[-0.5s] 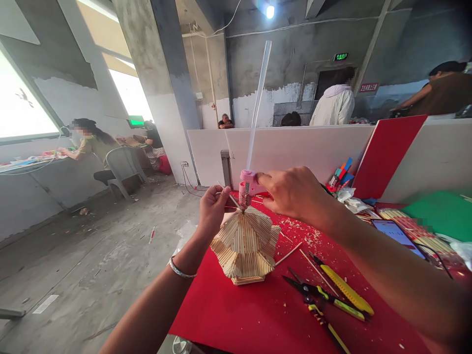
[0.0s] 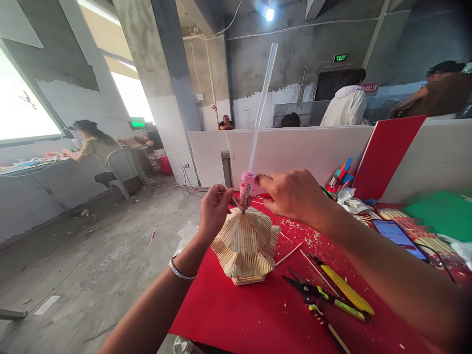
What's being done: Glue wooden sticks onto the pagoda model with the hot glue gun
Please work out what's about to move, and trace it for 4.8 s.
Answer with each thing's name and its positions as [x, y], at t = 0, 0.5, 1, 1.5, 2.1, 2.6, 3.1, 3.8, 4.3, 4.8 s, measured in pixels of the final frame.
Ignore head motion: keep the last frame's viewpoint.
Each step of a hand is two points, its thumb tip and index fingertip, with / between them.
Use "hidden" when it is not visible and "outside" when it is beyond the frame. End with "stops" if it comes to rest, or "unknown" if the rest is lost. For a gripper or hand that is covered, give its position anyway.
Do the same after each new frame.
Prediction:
pink hot glue gun: [248, 187] [249, 186] [251, 185] [256, 183] [259, 185] [259, 186] [259, 185] [262, 185] [263, 184] [267, 186]
left hand: [234, 190]/[228, 196] [235, 189]/[229, 196] [237, 189]/[231, 196] [240, 192]/[234, 199] [239, 194]/[239, 201] [231, 188]/[229, 197] [232, 191]/[229, 200] [236, 192]/[231, 202] [239, 193]/[239, 198] [241, 194]/[241, 200]
right hand: [265, 195]/[260, 183] [266, 194]/[260, 183] [269, 192]/[262, 181] [272, 193]/[265, 179] [270, 198]/[264, 180] [272, 198]/[266, 184] [273, 197]/[267, 186] [275, 196]/[272, 190] [275, 197]/[271, 184] [274, 200]/[272, 182]

